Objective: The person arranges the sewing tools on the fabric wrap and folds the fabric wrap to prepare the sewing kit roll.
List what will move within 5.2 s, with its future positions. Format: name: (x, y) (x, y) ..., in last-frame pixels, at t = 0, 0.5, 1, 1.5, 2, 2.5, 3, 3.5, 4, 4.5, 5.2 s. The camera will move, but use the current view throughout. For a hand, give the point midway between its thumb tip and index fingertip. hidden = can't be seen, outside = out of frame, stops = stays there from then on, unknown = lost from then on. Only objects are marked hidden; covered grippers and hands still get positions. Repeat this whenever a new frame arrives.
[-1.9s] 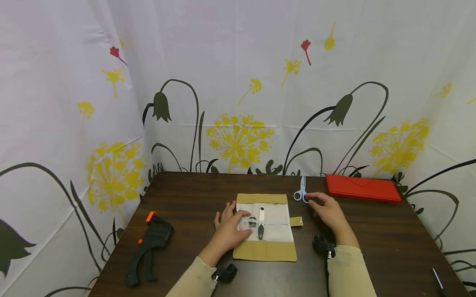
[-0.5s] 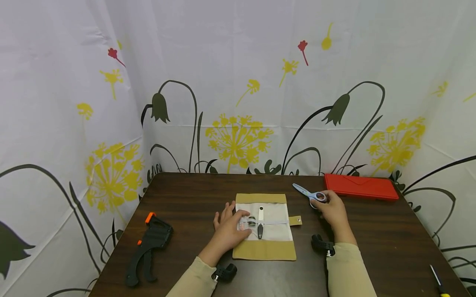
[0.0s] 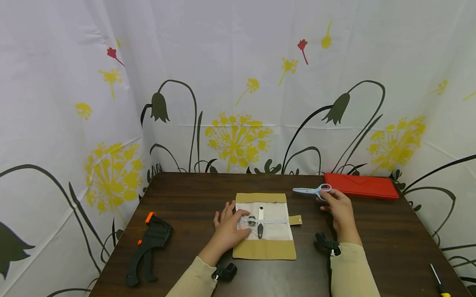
light blue scissors: (315, 191) (317, 190) (292, 191) (282, 198) (281, 200) (278, 203) (273, 210) (271, 216) (270, 217) (268, 225) (269, 210)
right hand: (310, 189) (312, 182) (286, 184) (274, 190) (273, 193) (270, 195) (265, 200) (264, 204) (263, 205) (252, 222) (247, 250)

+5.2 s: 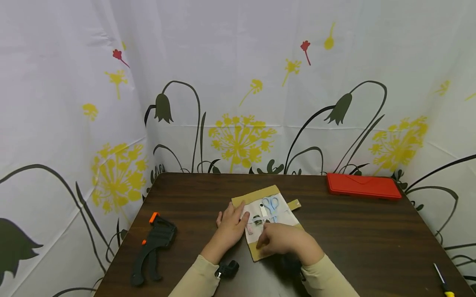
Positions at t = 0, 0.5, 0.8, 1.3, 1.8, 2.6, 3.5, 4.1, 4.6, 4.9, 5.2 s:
light blue scissors: (272, 210) (265, 197) (263, 197) (263, 197) (262, 198) hidden hidden hidden hidden hidden hidden
tan fabric sewing wrap: (266, 221) (268, 207) (267, 207) (267, 206) (266, 201) (267, 220) (269, 228) (266, 226) stops
left hand: (237, 205) (234, 214) (237, 220) (234, 217) (233, 213) (232, 211) (249, 216) (255, 227) (254, 226) (252, 225) (250, 228)
right hand: (251, 250) (274, 233) (279, 228) (281, 221) (281, 212) (282, 213) (282, 218) (257, 206) (258, 209) (255, 210) (252, 217)

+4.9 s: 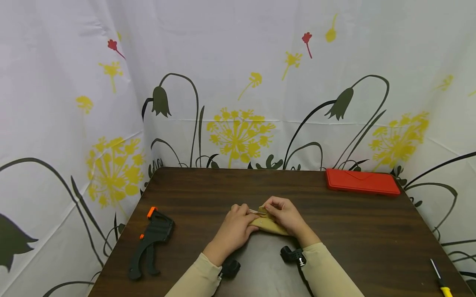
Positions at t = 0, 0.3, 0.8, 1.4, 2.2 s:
right hand: (254, 206) (250, 212) (250, 216) (251, 218) (249, 221)

